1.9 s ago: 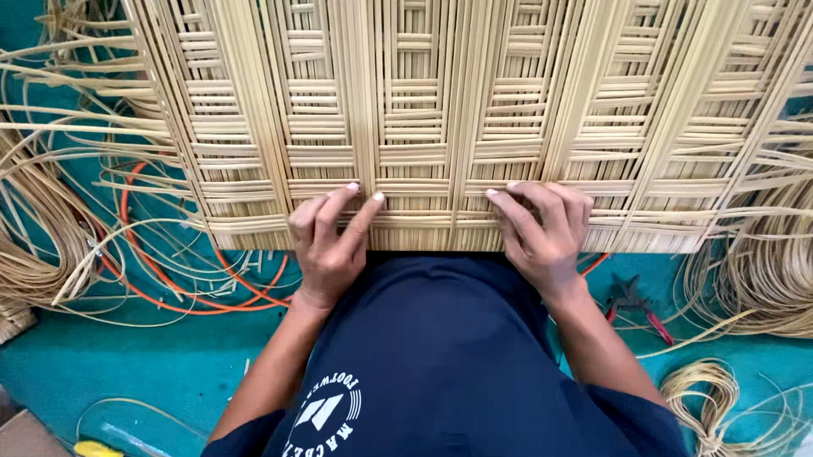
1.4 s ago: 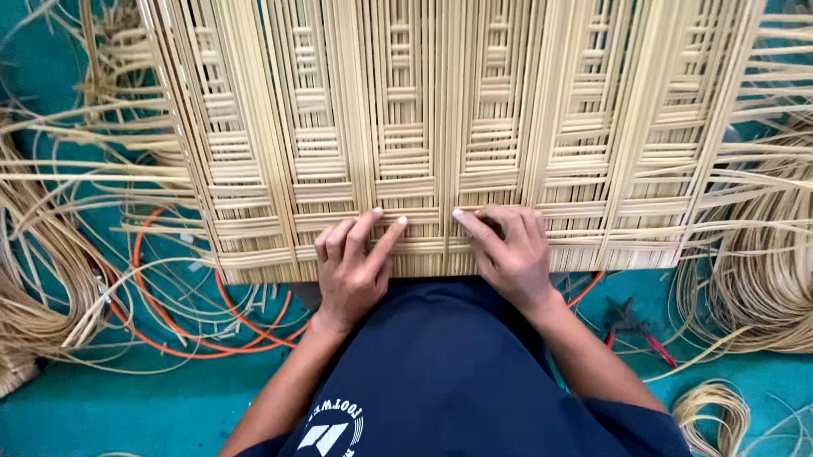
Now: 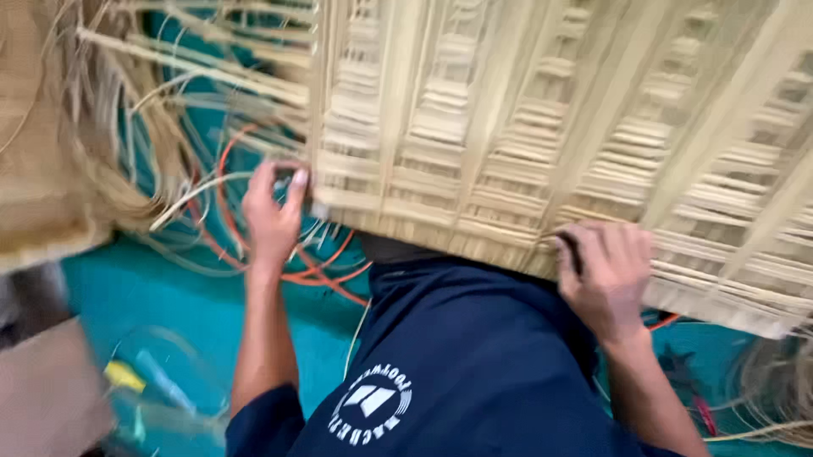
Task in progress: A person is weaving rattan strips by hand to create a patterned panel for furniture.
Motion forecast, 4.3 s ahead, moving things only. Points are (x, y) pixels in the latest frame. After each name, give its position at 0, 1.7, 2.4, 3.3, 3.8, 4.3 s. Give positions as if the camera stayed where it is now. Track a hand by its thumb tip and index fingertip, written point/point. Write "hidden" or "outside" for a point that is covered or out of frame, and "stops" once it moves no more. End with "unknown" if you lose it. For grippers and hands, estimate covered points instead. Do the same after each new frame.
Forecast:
thin rattan strip: (438, 197) (487, 186) (487, 186) (514, 189) (520, 193) (522, 194)
left hand: (301, 171)/(300, 171) (274, 82)/(272, 87) (263, 82)/(258, 81) (265, 84)/(261, 89) stops
right hand: (556, 235)/(562, 232) (678, 288)/(677, 269) (694, 260)/(692, 259) (800, 305)/(791, 296) outside outside

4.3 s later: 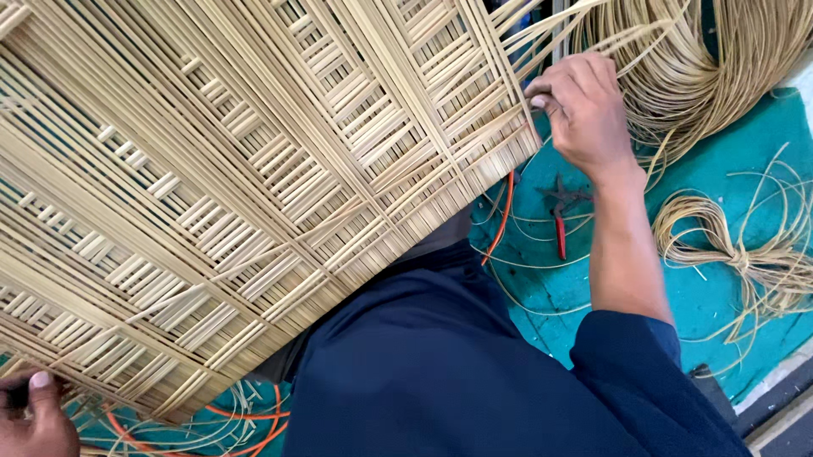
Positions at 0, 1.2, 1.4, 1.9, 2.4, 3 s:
left hand: (39, 377)/(43, 376) outside outside outside unknown
right hand: (539, 89)/(533, 92) outside outside outside outside (294, 202)/(272, 175)

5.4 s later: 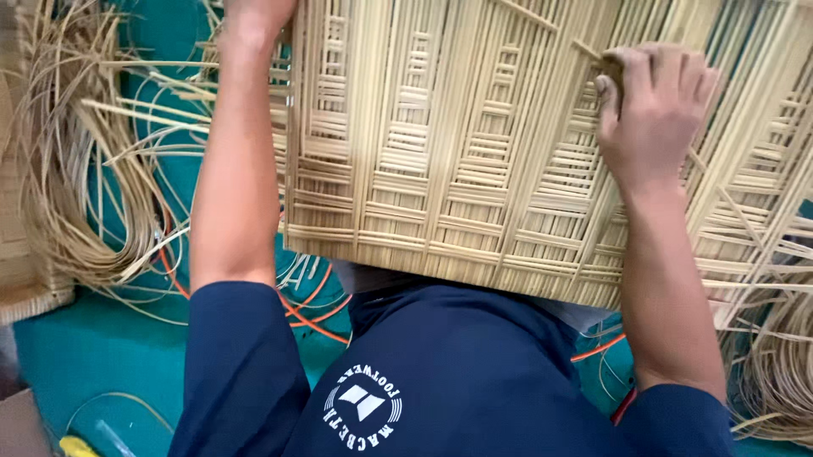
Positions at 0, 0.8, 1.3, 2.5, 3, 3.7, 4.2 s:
thin rattan strip: (578, 46) (601, 57) (649, 97) (640, 3) outside hidden hidden
left hand: outside outside (669, 155)/(688, 129) (611, 56)/(639, 14) outside unknown
right hand: (605, 69)/(615, 59) (638, 134)/(655, 108) (724, 233)/(771, 213) outside (701, 6)/outside (663, 67)/(663, 55) (524, 236)/(527, 229)

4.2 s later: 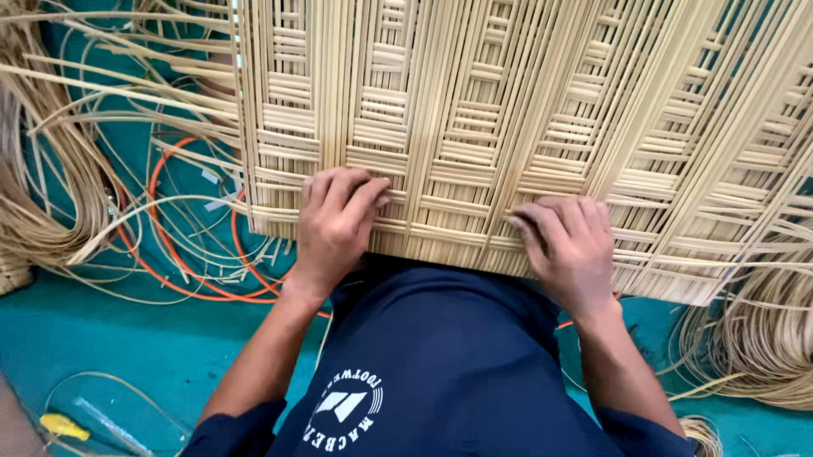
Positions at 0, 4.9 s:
left hand: (388, 196)/(386, 183) outside/(160, 14)

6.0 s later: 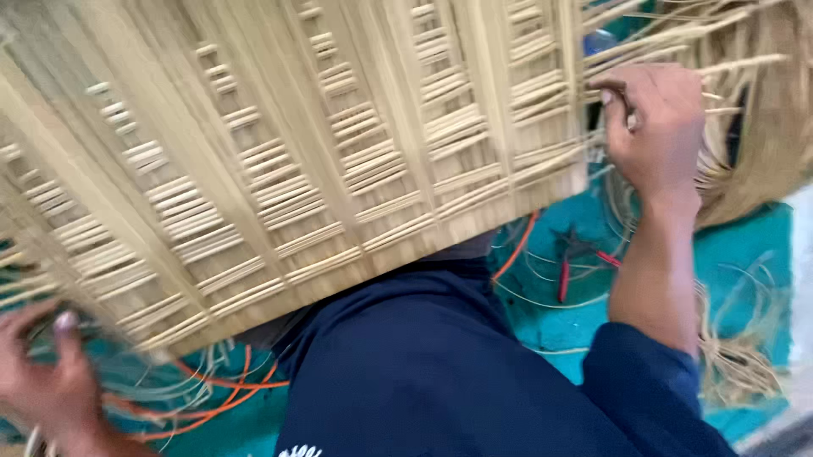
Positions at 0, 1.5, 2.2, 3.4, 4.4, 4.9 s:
thin rattan strip: (356, 190) (303, 210) (346, 206) (347, 194) hidden hidden
left hand: (65, 313)/(57, 309) (59, 290)/(53, 298) (69, 295)/(65, 292) (70, 292)/(68, 290) outside outside
right hand: (611, 91)/(602, 86) (528, 122)/(525, 116) (525, 149)/(513, 139) (605, 84)/(620, 85) unknown

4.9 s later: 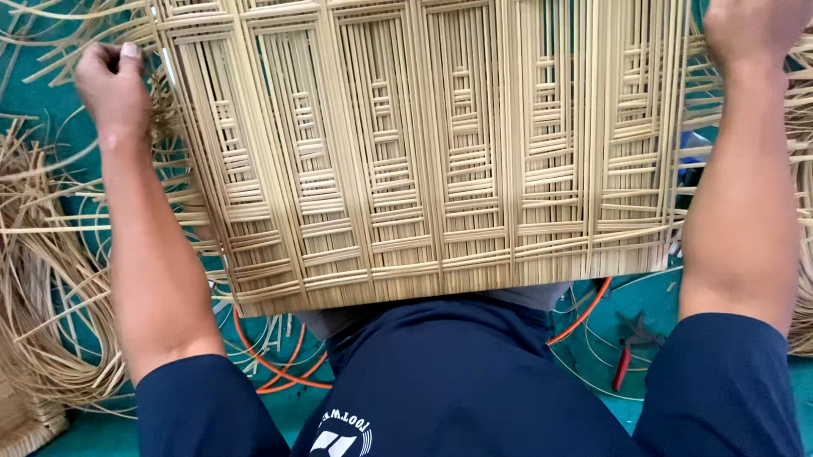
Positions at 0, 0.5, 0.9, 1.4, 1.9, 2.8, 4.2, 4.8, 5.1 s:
left hand: (127, 44)/(131, 62) (165, 111)/(158, 107) (339, 245)/(336, 223) (307, 239)/(315, 228) (245, 234)/(247, 221) (244, 234)/(247, 221) (247, 233)/(252, 211) (249, 233)/(251, 213) (192, 237)/(192, 226)

